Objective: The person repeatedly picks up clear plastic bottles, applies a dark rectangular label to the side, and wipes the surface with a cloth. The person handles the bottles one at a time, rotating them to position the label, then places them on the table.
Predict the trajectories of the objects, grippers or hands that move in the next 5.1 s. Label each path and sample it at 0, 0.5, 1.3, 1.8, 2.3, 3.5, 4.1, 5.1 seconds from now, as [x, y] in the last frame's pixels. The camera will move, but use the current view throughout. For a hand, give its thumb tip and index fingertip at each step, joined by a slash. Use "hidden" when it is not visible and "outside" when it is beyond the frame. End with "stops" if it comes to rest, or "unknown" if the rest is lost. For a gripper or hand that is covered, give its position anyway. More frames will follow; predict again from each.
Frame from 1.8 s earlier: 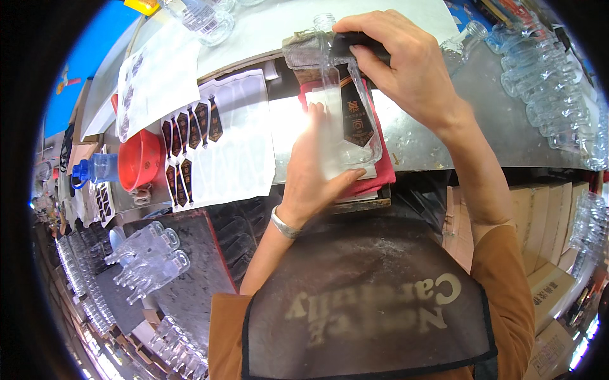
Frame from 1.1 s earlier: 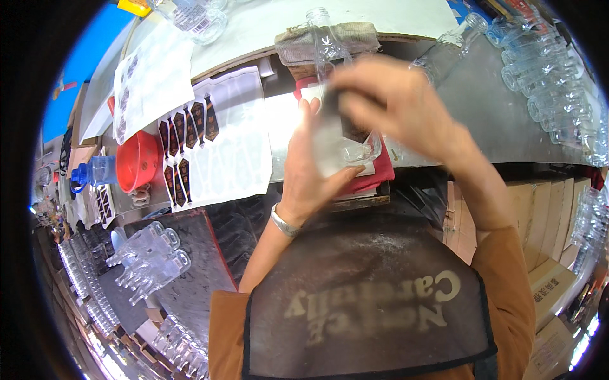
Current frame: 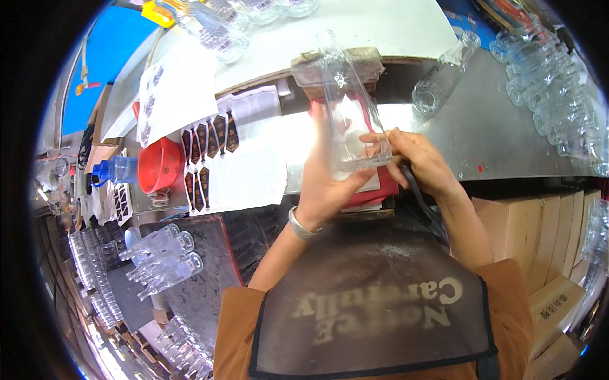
black rubber squeegee: [409, 177] [405, 181] [421, 182] [417, 184] [401, 185] [393, 187] [389, 176] [408, 155]
transparent barcode label: [146, 133] [146, 133] [146, 133] [151, 133] [256, 121] [353, 132] stops
left hand: [374, 171]/[316, 106] [359, 174]/[329, 119] [168, 123]/[147, 132] [152, 142]/[150, 141] [278, 111]/[268, 89] [333, 140]/[335, 106] [349, 142]/[344, 107] [350, 138]/[342, 103]
right hand: [388, 132]/[370, 147] [383, 164]/[382, 139] [409, 141]/[406, 126] [404, 143]/[402, 130] [374, 176]/[378, 137] [374, 142]/[372, 119] [364, 133]/[368, 113] [397, 107]/[379, 111]

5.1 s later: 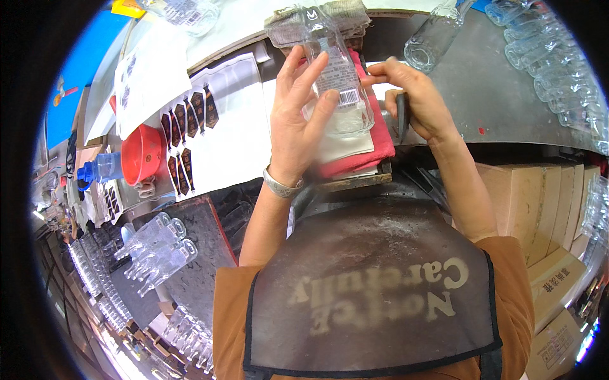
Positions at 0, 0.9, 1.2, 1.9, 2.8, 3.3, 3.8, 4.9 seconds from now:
clear bottle: [335, 74] [332, 73] [337, 65] [333, 68] [326, 61] [336, 74] [333, 74] outside
black rubber squeegee: [402, 114] [340, 93] hidden hidden hidden [334, 11] [354, 0] hidden
transparent barcode label: [341, 83] [333, 71] [340, 79] [337, 86] [341, 85] [343, 84] [341, 87] outside
left hand: [336, 96]/[324, 59] [343, 126]/[298, 64] [353, 139]/[287, 77] [340, 144]/[287, 84] [340, 141]/[283, 88] [348, 143]/[286, 84] [320, 59]/[299, 45] [300, 97]/[273, 59]
right hand: [387, 61]/[368, 69] [367, 102]/[352, 90] [339, 135]/[324, 124] [343, 122]/[326, 110] [338, 88]/[323, 82] [327, 53]/[325, 41] outside unknown

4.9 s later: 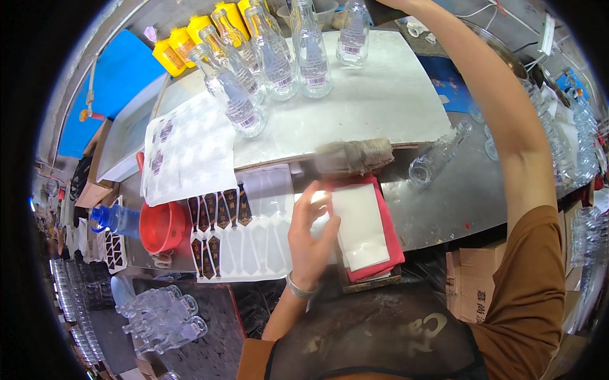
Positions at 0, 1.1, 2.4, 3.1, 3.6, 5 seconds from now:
clear bottle: [353, 34] [367, 81] hidden hidden hidden hidden
clear bottle: [437, 158] [426, 189] [361, 195] [365, 194] [357, 196] [355, 197]
black rubber squeegee: [383, 11] [470, 189] [401, 263] [410, 262] hidden [395, 264]
dark tie-shaped label: [244, 207] [244, 207] [244, 207] [267, 252] [341, 199] [364, 214]
left hand: [336, 218]/[316, 183] [382, 232]/[362, 185] [340, 216]/[317, 188] [277, 277]/[274, 260] [340, 209]/[346, 197] [361, 227]/[367, 192]
right hand: outside [442, 149]/[443, 124] [388, 232]/[385, 207] [393, 236]/[392, 201] [379, 251]/[382, 207] [368, 232]/[375, 192]

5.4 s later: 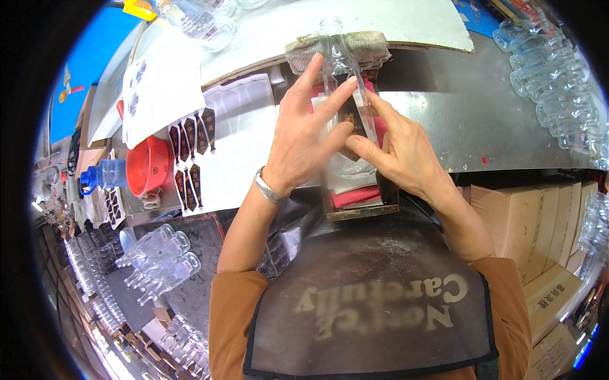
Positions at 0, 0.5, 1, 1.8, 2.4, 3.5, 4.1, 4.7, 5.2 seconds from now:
black rubber squeegee: [390, 188] [392, 192] [393, 190] [397, 188] [399, 186] [403, 184] [398, 186] [399, 185] [399, 103]
left hand: [344, 127]/[356, 84] [333, 122]/[318, 75] [349, 144]/[322, 90] [353, 145]/[320, 92] [347, 112]/[340, 70] [332, 121]/[323, 92] [343, 134]/[321, 90] stops
right hand: [351, 141]/[365, 92] [360, 142]/[372, 99] [365, 135]/[368, 100] [368, 135]/[369, 105] [366, 138]/[368, 104] [377, 128]/[368, 113] [368, 136]/[367, 109] [371, 136]/[366, 109] [399, 100]/[391, 78]

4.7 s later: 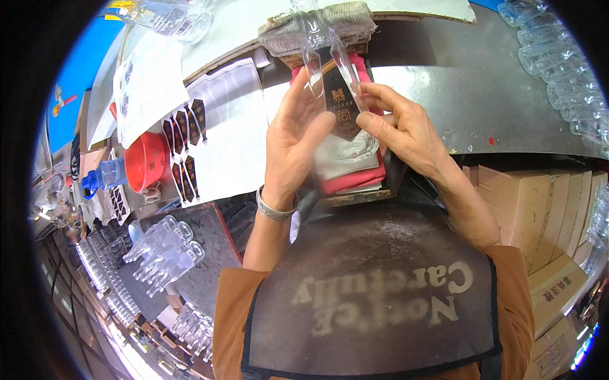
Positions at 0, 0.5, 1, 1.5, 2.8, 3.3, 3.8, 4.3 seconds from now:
black rubber squeegee: [394, 169] [389, 79] [326, 20] [398, 101] [384, 96] [380, 92] [381, 89] [351, 16]
left hand: [331, 118]/[304, 71] [334, 119]/[302, 72] [339, 118]/[307, 73] [300, 44]/[328, 59] [332, 76]/[317, 50] [306, 48]/[329, 61] [313, 39]/[322, 62] [345, 116]/[289, 63]
right hand: [359, 116]/[356, 87] [388, 75]/[379, 51] [324, 6]/outside [355, 38]/[357, 62] [321, 51]/[342, 60] [316, 40]/[355, 62] [325, 39]/[349, 68] [353, 10]/outside

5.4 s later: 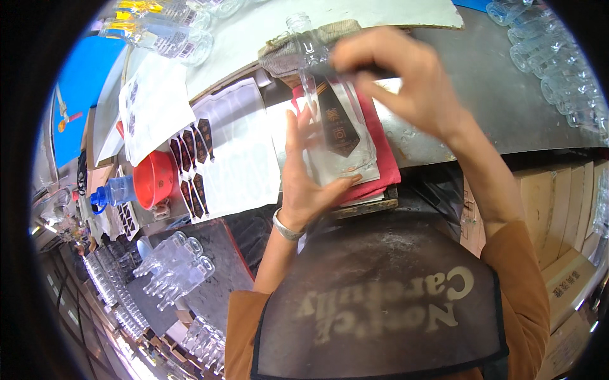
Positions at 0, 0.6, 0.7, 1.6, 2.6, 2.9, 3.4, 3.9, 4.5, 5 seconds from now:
clear bottle: [330, 104] [320, 100] [319, 97] [333, 104] [334, 105] [338, 105] [324, 97] stops
black rubber squeegee: [350, 66] [324, 155] [318, 175] [357, 71] [341, 96] [366, 38] [397, 166] [399, 175] [433, 155] [433, 137]
dark tie-shaped label: [335, 120] [329, 103] [328, 100] [341, 122] [354, 124] [350, 113] [340, 108] [331, 103] [333, 108] [333, 108]
left hand: [354, 175]/[286, 109] [361, 173]/[300, 108] [357, 176]/[299, 111] [300, 70]/[328, 80] [302, 116]/[287, 89] [362, 174]/[304, 109] [356, 158]/[302, 96] [354, 159]/[311, 115] [164, 131]/[135, 138] [140, 166]/[140, 168]
right hand: [357, 92]/[344, 78] [350, 149]/[329, 140] [337, 168]/[311, 163] [360, 66]/[357, 39] [356, 99]/[336, 96] [364, 54]/[353, 36] [377, 114]/[356, 132] [374, 138]/[371, 121] [413, 107]/[407, 91] [419, 91]/[414, 80]

